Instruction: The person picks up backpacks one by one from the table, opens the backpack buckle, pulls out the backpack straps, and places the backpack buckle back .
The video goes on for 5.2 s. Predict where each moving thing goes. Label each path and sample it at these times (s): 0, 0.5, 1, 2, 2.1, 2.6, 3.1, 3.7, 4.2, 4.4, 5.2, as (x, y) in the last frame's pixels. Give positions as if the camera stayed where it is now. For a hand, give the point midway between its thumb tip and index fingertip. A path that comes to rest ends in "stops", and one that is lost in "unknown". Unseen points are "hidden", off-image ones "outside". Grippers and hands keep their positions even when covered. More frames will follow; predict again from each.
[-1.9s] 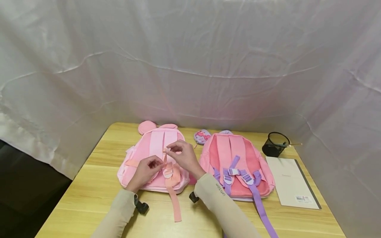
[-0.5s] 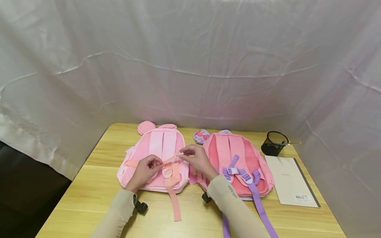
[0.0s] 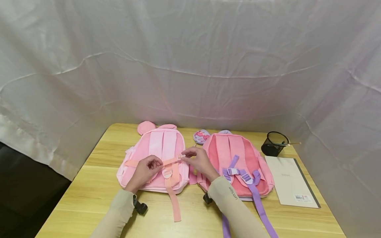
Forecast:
left hand: (163, 166) (164, 166) (164, 166) (164, 166) (164, 165) (163, 165) (171, 166) (215, 170) (231, 170) stops
right hand: (183, 156) (183, 157) (183, 158) (182, 158) (182, 158) (184, 158) (196, 155) (236, 161) (238, 168) (236, 170) (234, 172)

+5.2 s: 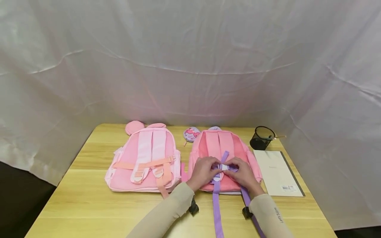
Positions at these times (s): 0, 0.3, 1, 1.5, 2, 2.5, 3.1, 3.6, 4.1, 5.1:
right hand: (224, 167) (224, 167) (225, 168) (226, 168) (227, 166) (228, 165) (228, 165) (228, 161) (229, 161) (232, 157)

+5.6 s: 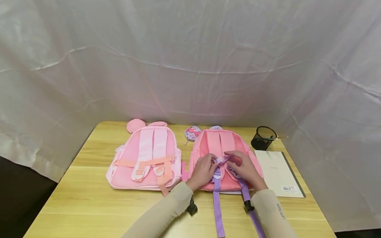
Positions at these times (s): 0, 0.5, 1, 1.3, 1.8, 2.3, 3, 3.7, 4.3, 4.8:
right hand: (227, 157) (222, 163) (222, 164) (224, 162) stops

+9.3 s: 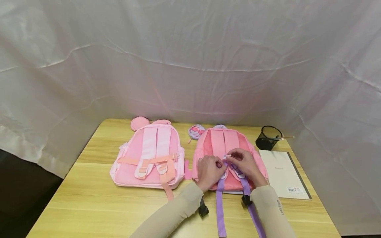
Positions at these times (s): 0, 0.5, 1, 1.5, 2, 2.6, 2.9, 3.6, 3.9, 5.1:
left hand: (226, 165) (226, 155) (225, 155) (225, 155) (225, 155) (224, 156) (224, 156) (225, 158) (225, 162) (226, 161)
right hand: (228, 155) (229, 155) (231, 152) (229, 155) (230, 153) (229, 152) (230, 153) (228, 155) (228, 154) (230, 148)

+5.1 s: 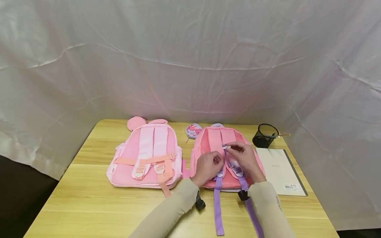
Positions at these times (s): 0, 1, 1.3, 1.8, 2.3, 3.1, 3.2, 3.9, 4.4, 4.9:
purple chest strap with buckle: (225, 151) (224, 151) (224, 151) (225, 151) (227, 151) (235, 154) (236, 154) (238, 157) (237, 159) (236, 161)
left hand: (223, 159) (223, 151) (223, 151) (225, 159) (226, 159) (217, 162) stops
right hand: (227, 147) (227, 148) (226, 148) (229, 145) (233, 142) (247, 143) (248, 143) (254, 150) (254, 154) (252, 157)

